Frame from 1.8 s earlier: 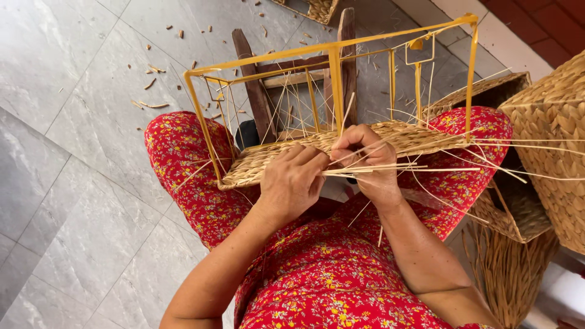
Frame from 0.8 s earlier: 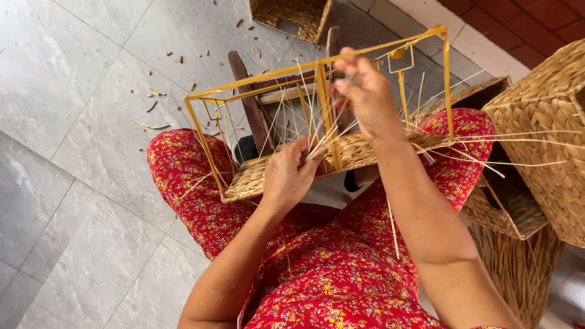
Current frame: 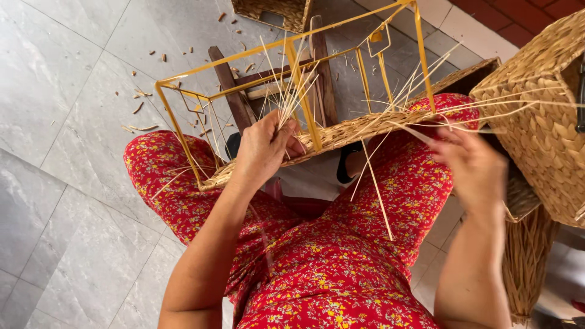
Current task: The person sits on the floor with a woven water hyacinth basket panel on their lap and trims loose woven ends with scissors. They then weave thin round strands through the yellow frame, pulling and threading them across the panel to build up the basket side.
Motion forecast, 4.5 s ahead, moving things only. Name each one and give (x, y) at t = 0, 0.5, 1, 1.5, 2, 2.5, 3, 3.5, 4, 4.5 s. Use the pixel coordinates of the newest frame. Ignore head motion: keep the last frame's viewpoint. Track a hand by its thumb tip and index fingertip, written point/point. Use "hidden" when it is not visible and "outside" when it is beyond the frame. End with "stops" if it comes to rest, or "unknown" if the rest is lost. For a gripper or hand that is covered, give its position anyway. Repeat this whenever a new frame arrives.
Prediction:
yellow wire basket frame with woven panel: (302, 105) (291, 110) (295, 101) (294, 117) (293, 110) (295, 111) (294, 106) (297, 104) (299, 102) (288, 106)
left hand: (294, 120)/(293, 129) (248, 88)/(252, 98) (138, 73)/(120, 50) (188, 178)/(177, 161) (283, 166)/(292, 126) (252, 178)/(240, 173) (261, 143)/(257, 138) (264, 127)/(261, 131) (254, 80)/(247, 98) (261, 90)/(254, 78)
right hand: (444, 144)/(447, 123) (395, 159)/(399, 143) (396, 154)/(396, 141) (406, 151)/(404, 138) (402, 144)/(402, 133) (503, 254)/(478, 234) (274, 139)/(277, 132) (276, 100)/(281, 71) (274, 97)/(279, 69) (266, 155)/(264, 141)

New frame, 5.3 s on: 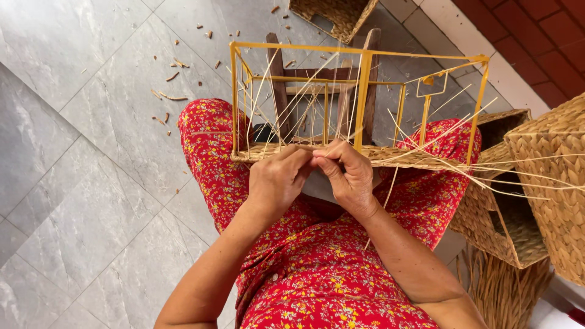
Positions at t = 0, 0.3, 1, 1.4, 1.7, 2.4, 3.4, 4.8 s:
left hand: (313, 163)/(309, 158) (312, 165)/(309, 164) (315, 137)/(304, 102) (308, 81)/(294, 31) (292, 150)/(280, 138) (294, 118)/(290, 112) (363, 171)/(368, 159) (362, 175)/(369, 169)
right hand: (318, 157)/(320, 157) (319, 162)/(320, 157) (317, 113)/(332, 74) (345, 130)/(339, 121) (290, 154)/(294, 147) (302, 108)/(305, 83) (415, 213)/(406, 203) (389, 171)/(395, 174)

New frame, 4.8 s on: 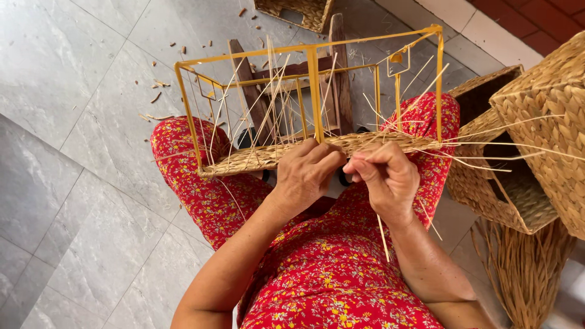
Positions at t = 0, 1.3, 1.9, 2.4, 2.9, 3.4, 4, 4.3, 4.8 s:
left hand: (334, 166)/(339, 159) (337, 138)/(330, 105) (336, 134)/(325, 104) (334, 133)/(328, 114) (346, 146)/(337, 141) (346, 155)/(343, 154) (345, 141)/(340, 136) (338, 138)/(331, 126) (360, 151)/(355, 145)
right hand: (357, 159)/(364, 161) (331, 75)/(331, 65) (389, 47)/(384, 57) (368, 160)/(364, 140) (334, 93)/(335, 97) (359, 130)/(355, 123) (360, 185)/(349, 171) (344, 108)/(342, 99) (371, 98)/(363, 91)

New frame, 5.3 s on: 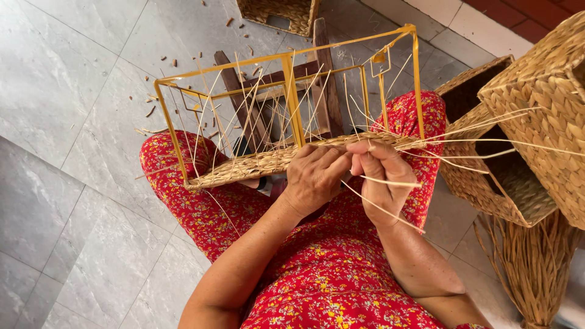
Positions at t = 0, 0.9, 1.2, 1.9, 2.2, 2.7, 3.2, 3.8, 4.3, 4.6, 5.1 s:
left hand: (345, 166)/(346, 157) (346, 151)/(342, 135) (347, 159)/(346, 151) (347, 153)/(342, 150) (341, 140)/(332, 136) (358, 159)/(358, 148) (361, 168)/(350, 166) (361, 152)/(352, 147) (358, 150)/(355, 141) (359, 139)/(352, 135) (352, 118)/(354, 116)
right hand: (362, 151)/(354, 146) (338, 84)/(340, 53) (347, 86)/(347, 65) (386, 100)/(381, 89) (350, 130)/(351, 127) (371, 109)/(369, 105) (377, 152)/(379, 148) (358, 64)/(366, 57) (366, 62)/(373, 56) (416, 92)/(418, 73) (389, 186)/(389, 172)

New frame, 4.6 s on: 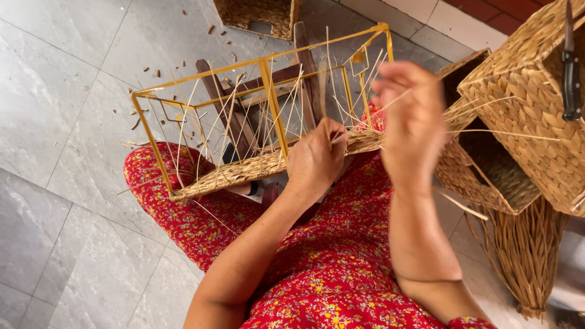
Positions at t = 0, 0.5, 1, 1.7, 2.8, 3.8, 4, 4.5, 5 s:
left hand: (343, 140)/(336, 135) (334, 119)/(336, 117) (335, 119)/(336, 118) (354, 159)/(360, 147) (352, 132)/(347, 134) (342, 156)/(348, 142) (343, 158)/(347, 145) (350, 115)/(347, 120) (333, 108)/(334, 109)
right hand: (393, 90)/(393, 72) (374, 184)/(373, 171) (353, 115)/(357, 113) (381, 107)/(369, 103) (342, 68)/(349, 46) (375, 107)/(380, 97) (376, 121)/(380, 112) (393, 174)/(388, 160) (359, 85)/(362, 84)

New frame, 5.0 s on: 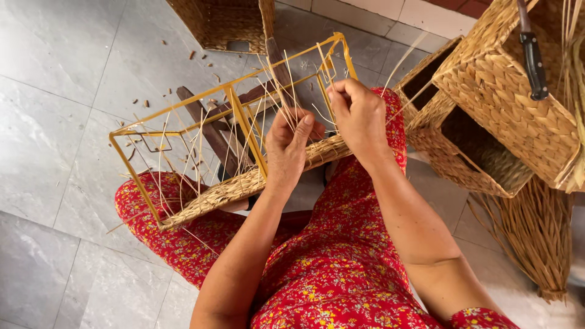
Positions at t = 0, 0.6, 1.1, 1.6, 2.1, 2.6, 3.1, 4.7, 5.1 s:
yellow wire basket frame with woven panel: (245, 135) (246, 135) (245, 135) (242, 133) (245, 138) (242, 137) (243, 136) (216, 33) (244, 120)
left hand: (309, 117)/(311, 118) (348, 154)/(343, 144) (341, 164)/(340, 153) (341, 134)/(335, 133) (323, 103)/(325, 104) (321, 112)/(321, 112) (333, 131)/(320, 94) unknown
right hand: (331, 91)/(334, 90) (355, 114)/(346, 108) (365, 140)/(356, 132) (321, 64)/(324, 39) (390, 143)/(390, 124) (337, 76)/(341, 56) (365, 61)/(366, 39) (318, 124)/(323, 87) (358, 132)/(344, 127)

